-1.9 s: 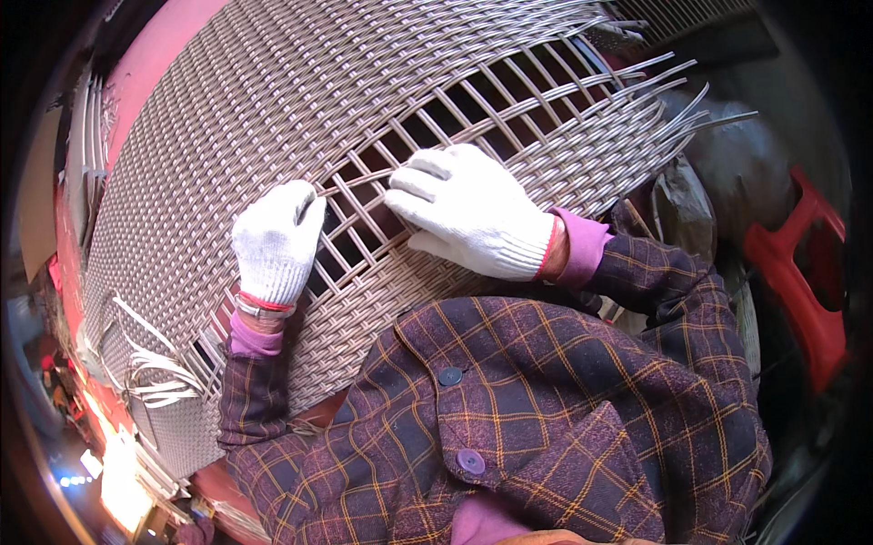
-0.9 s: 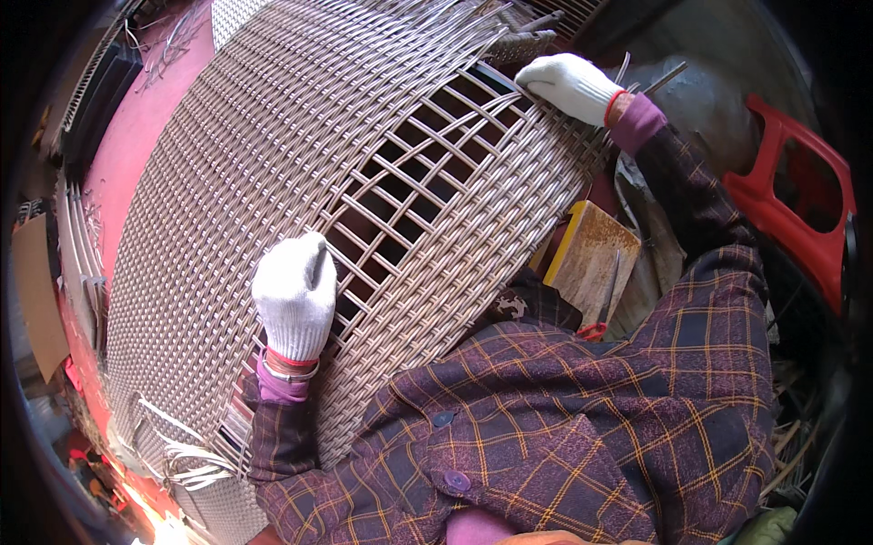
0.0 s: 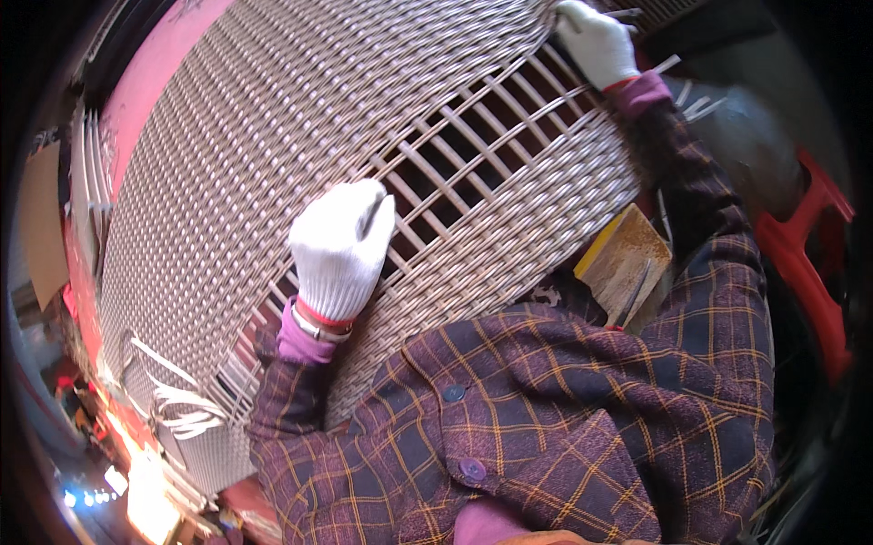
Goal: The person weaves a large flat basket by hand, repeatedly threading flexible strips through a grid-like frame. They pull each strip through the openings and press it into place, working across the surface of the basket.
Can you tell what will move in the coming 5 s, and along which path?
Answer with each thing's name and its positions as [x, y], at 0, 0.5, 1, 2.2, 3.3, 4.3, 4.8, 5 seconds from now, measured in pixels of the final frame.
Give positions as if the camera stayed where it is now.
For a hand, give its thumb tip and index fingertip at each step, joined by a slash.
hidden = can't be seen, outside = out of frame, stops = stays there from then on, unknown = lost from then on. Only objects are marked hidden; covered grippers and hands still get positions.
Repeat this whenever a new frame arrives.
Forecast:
grey-beige wicker strip pair: [379, 163] [385, 152] [317, 224] hidden hidden hidden hidden hidden
grey-beige wicker strip pair: hidden hidden hidden hidden [174, 392] [193, 410] [234, 478] [241, 466]
left hand: [389, 200]/[383, 191] [384, 169]/[378, 162] [316, 246]/[306, 236] [423, 288]/[379, 256] [259, 374]/[232, 377] [218, 409]/[217, 409] [240, 430]/[233, 423] [238, 410]/[231, 406]
right hand: [561, 19]/[559, 13] [566, 16]/[558, 5] [588, 65]/[580, 50] [518, 192]/[485, 166] [286, 327]/[266, 326] [207, 378]/[206, 374] [185, 381]/[186, 366] [179, 390]/[180, 378]

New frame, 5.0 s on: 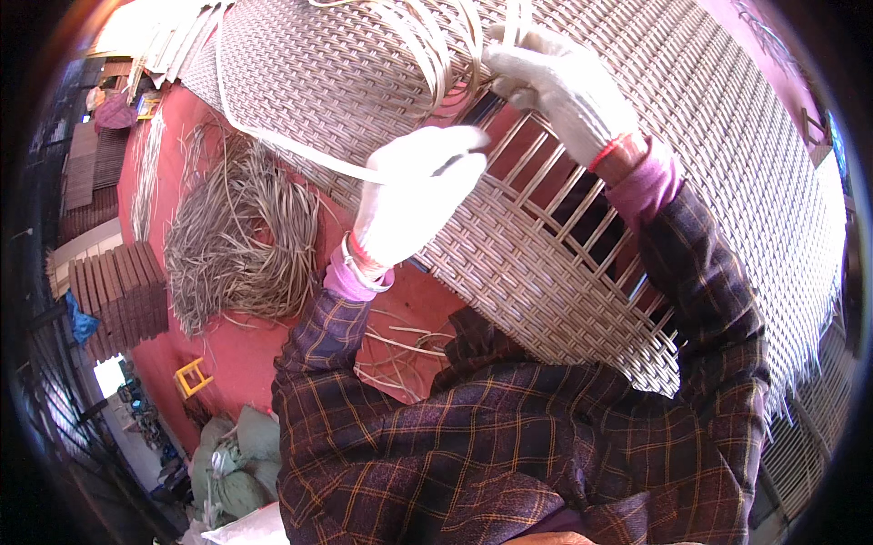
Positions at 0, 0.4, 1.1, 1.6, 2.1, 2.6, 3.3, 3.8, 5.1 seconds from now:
grey-beige wicker strip pair: [357, 172] [357, 205] [379, 228] [467, 113] [540, 123] [584, 229] [617, 293] [708, 294] [429, 73]
left hand: [472, 163]/[477, 149] [385, 121]/[430, 88] [450, 119]/[447, 95] [451, 137]/[446, 107] [476, 160]/[478, 145] [579, 301]/[589, 274] [646, 378]/[652, 367] [691, 361]/[711, 354] [384, 95]/[405, 74]
right hand: [492, 51]/[483, 43] [398, 147]/[388, 104] [471, 99]/[460, 88] [484, 111]/[474, 103] [533, 179]/[518, 166] [592, 188]/[572, 205] [626, 298]/[611, 277] [724, 296]/[718, 304] [545, 154]/[534, 160]

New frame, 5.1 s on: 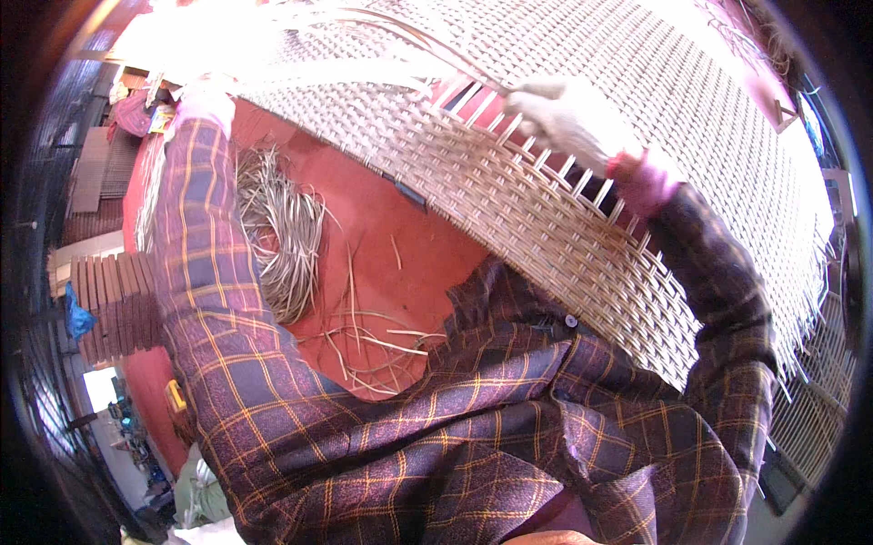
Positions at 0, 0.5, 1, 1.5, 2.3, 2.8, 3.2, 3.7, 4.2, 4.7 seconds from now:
grey-beige wicker strip pair: [430, 45] [490, 104] [500, 105] [490, 109] [502, 95] [495, 94] [478, 83] [468, 94] [506, 112] [503, 119]
left hand: [400, 48]/[414, 41] [480, 101]/[497, 100] [436, 94]/[466, 69] [489, 95]/[496, 93] [464, 102]/[489, 89] [466, 91]/[477, 80] [445, 87]/[444, 80] [460, 93]/[461, 91] [482, 106]/[508, 101] [480, 110]/[487, 104]
right hand: [517, 102]/[510, 115] [496, 111]/[489, 126] [531, 113]/[527, 129] [501, 113]/[497, 122] [512, 90]/[515, 118] [514, 94]/[501, 113] [494, 91]/[476, 101] [467, 105]/[464, 118] [519, 115]/[511, 131] [520, 123]/[505, 122]

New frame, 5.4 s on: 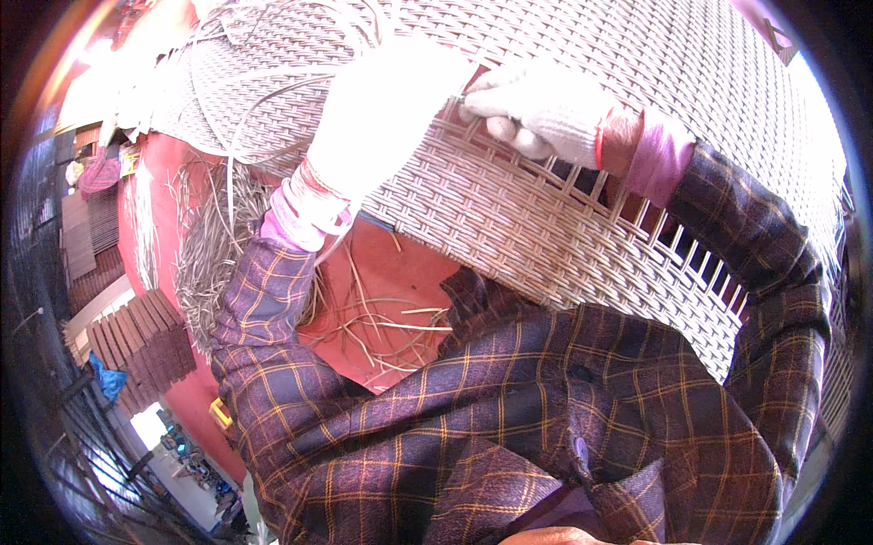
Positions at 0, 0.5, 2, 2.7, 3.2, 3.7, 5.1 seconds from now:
grey-beige wicker strip pair: [461, 99] [507, 101] [547, 135] [595, 154] [573, 149] [643, 194] [658, 200]
left hand: [441, 84]/[457, 65] [468, 110]/[496, 94] [532, 144]/[550, 126] [566, 161]/[583, 148] [556, 163]/[572, 148] [615, 184]/[631, 170] [610, 192]/[641, 175]
right hand: [472, 105]/[467, 119] [541, 115]/[523, 117] [564, 152]/[546, 151] [629, 169]/[609, 176] [593, 168]/[577, 170] [666, 201]/[651, 213] [683, 216]/[673, 237]

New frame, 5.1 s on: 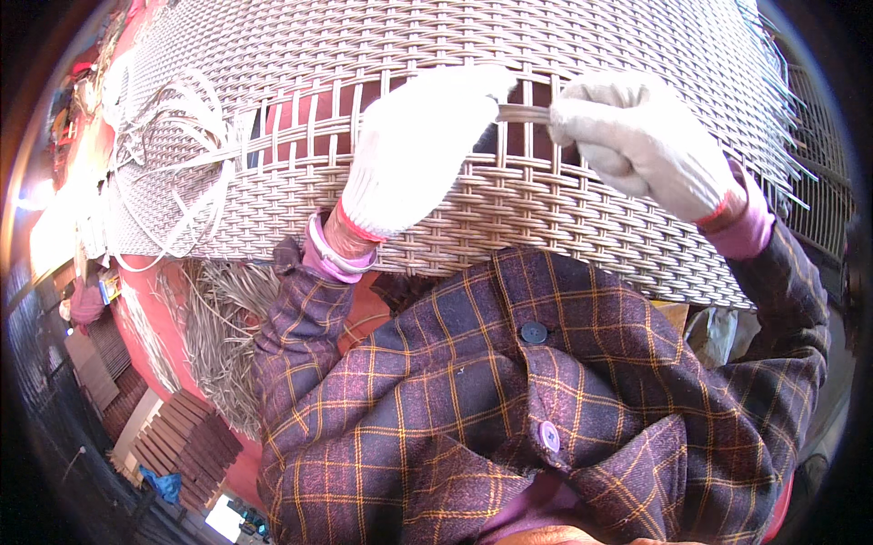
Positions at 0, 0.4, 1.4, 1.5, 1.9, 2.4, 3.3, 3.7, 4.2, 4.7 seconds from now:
grey-beige wicker strip pair: [522, 114] [523, 115] [545, 121] [545, 114] [574, 83] [584, 116] [637, 121] [625, 123] [683, 134] [657, 130]
left hand: [472, 133]/[494, 99] [501, 146]/[514, 123] [528, 142]/[528, 131] [529, 134]/[533, 123] [553, 105]/[563, 87] [561, 137]/[569, 126] [621, 137]/[623, 128] [618, 140]/[618, 129] [671, 155]/[673, 141] [644, 145]/[644, 135]
right hand: [553, 115]/[559, 143] [541, 125]/[520, 127] [568, 136]/[540, 88] [555, 137]/[525, 89] [591, 107]/[562, 75] [606, 133]/[586, 93] [663, 129]/[653, 88] [625, 138]/[610, 89] [701, 149]/[685, 111] [656, 138]/[646, 91]

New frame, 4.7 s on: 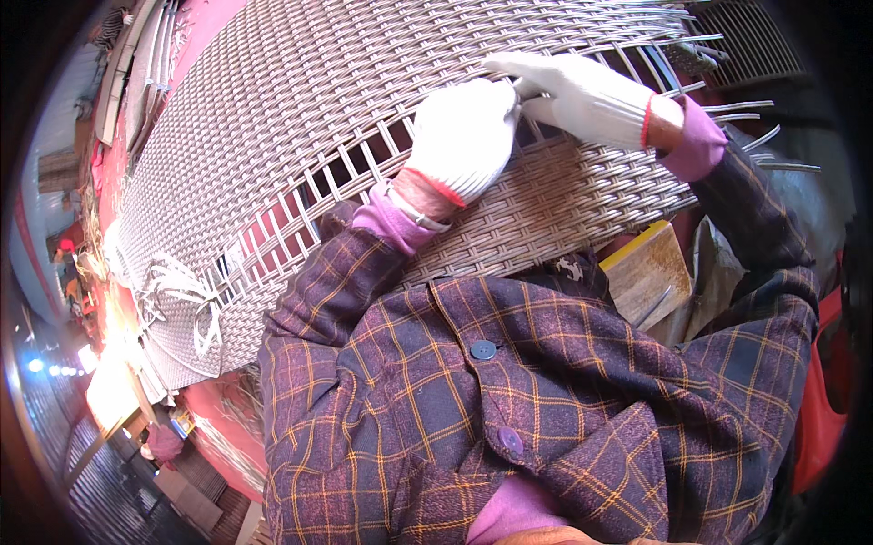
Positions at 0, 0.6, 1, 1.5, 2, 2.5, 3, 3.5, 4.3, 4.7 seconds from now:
grey-beige wicker strip pair: [518, 90] [574, 68] [570, 68] [561, 73] [591, 63] [626, 39] [619, 58] [604, 36] [653, 48] [353, 187]
left hand: [513, 113]/[508, 104] [550, 83]/[551, 74] [563, 92]/[549, 89] [554, 97]/[554, 82] [546, 132]/[553, 110] [610, 56]/[605, 50] [596, 85]/[586, 82] [609, 105]/[615, 76] [642, 87]/[638, 82] [658, 77]/[650, 70]
right hand: [523, 98]/[488, 61] [602, 61]/[576, 27] [574, 68]/[542, 30] [565, 77]/[524, 39] [623, 36]/[609, 14] [643, 41]/[636, 5] [618, 65]/[599, 28] [611, 44]/[601, 21] [661, 51]/[649, 29] [655, 52]/[637, 29]

